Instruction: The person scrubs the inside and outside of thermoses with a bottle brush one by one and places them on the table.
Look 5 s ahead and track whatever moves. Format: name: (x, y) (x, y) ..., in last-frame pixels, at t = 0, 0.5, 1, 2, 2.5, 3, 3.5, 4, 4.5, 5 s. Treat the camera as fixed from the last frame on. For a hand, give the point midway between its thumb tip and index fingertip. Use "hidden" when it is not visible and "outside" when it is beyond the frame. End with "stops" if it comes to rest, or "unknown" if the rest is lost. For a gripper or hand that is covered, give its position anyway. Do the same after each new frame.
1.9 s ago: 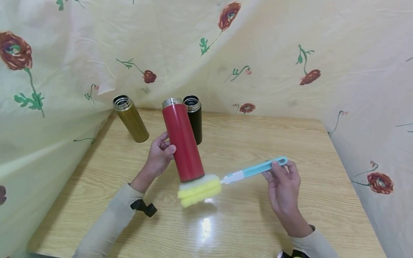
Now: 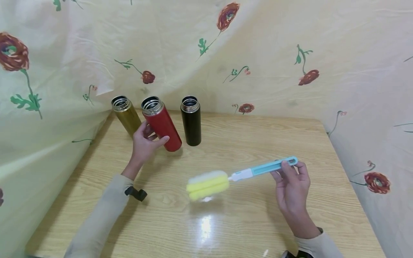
bottle brush with yellow sponge and blue handle: (245, 174) (246, 173) (248, 173) (262, 170) (271, 165) (274, 161) (280, 157) (280, 158) (282, 159) (283, 161)
left hand: (169, 126) (166, 119) (165, 120) (163, 121) (161, 125) (168, 141) (185, 133) (194, 125) (196, 124) (196, 122)
right hand: (293, 161) (294, 161) (295, 161) (312, 162) (322, 160) (327, 156) (334, 154) (334, 154) (335, 155) (337, 157)

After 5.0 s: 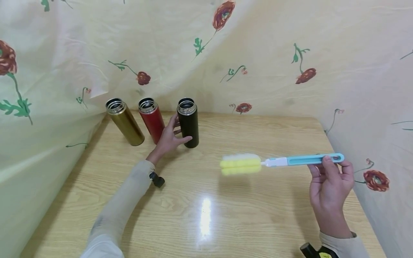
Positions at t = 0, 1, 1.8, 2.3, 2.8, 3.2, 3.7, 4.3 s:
black thermos: (188, 123) (189, 133) (190, 144) (192, 152) (194, 157) (194, 159) (195, 163) (197, 162)
bottle brush with yellow sponge and blue handle: (281, 161) (288, 157) (308, 135) (304, 125) (299, 115) (289, 116) (283, 121) (278, 123)
left hand: (193, 123) (195, 134) (194, 146) (195, 154) (197, 158) (199, 160) (201, 164) (202, 163)
right hand: (336, 157) (345, 152) (379, 126) unknown

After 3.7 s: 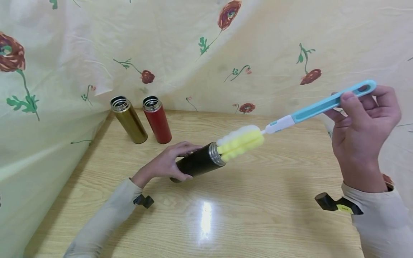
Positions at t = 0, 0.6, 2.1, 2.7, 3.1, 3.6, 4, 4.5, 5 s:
bottle brush with yellow sponge and blue handle: (288, 121) (283, 124) (270, 128) (263, 131) (259, 134) (252, 137) (244, 140) (233, 147) (232, 148)
right hand: (356, 93) (349, 97) (332, 102) (321, 106) (314, 108) (303, 114) (291, 119) (262, 134) (261, 137)

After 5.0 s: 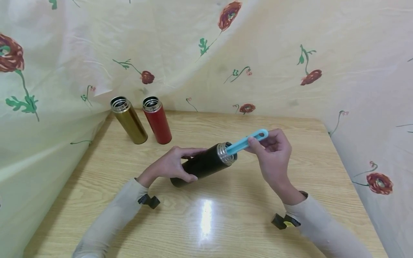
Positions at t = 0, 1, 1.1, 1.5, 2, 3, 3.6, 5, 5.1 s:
black thermos: (204, 164) (201, 167) (201, 167) (201, 166) (200, 167) (198, 167) (201, 169) (198, 169) (197, 170)
bottle brush with yellow sponge and blue handle: (232, 149) (232, 151) (234, 151) (242, 148) (246, 148) (245, 147) (233, 154) stops
right hand: (261, 139) (273, 133) (276, 132) (288, 131) (296, 131) (295, 128) (268, 141) (274, 140) (277, 139)

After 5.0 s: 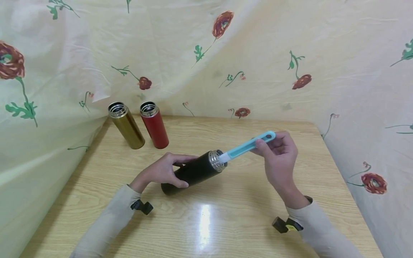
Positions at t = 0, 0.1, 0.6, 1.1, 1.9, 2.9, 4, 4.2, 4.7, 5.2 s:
bottle brush with yellow sponge and blue handle: (228, 156) (229, 155) (234, 153) (239, 152) (243, 151) (245, 150) (229, 156) (229, 156) (230, 154) (237, 150)
right hand: (267, 140) (270, 138) (279, 134) (287, 132) (293, 129) (293, 131) (257, 146) (259, 143) (271, 134) (281, 128)

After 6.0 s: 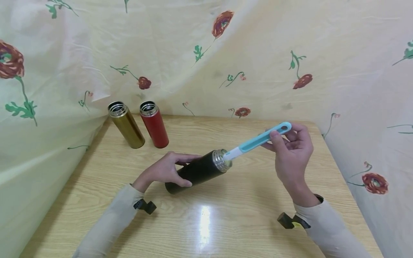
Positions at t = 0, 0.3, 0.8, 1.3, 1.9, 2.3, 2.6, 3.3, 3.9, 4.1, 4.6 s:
bottle brush with yellow sponge and blue handle: (237, 151) (232, 155) (230, 154) (228, 154) (228, 156) (233, 153) (237, 151) (241, 150) (246, 148) (248, 147) (252, 145)
right hand: (282, 130) (273, 134) (260, 142) (258, 144) (267, 139) (278, 134) (283, 132) (289, 131) (299, 127) (301, 127) (308, 125)

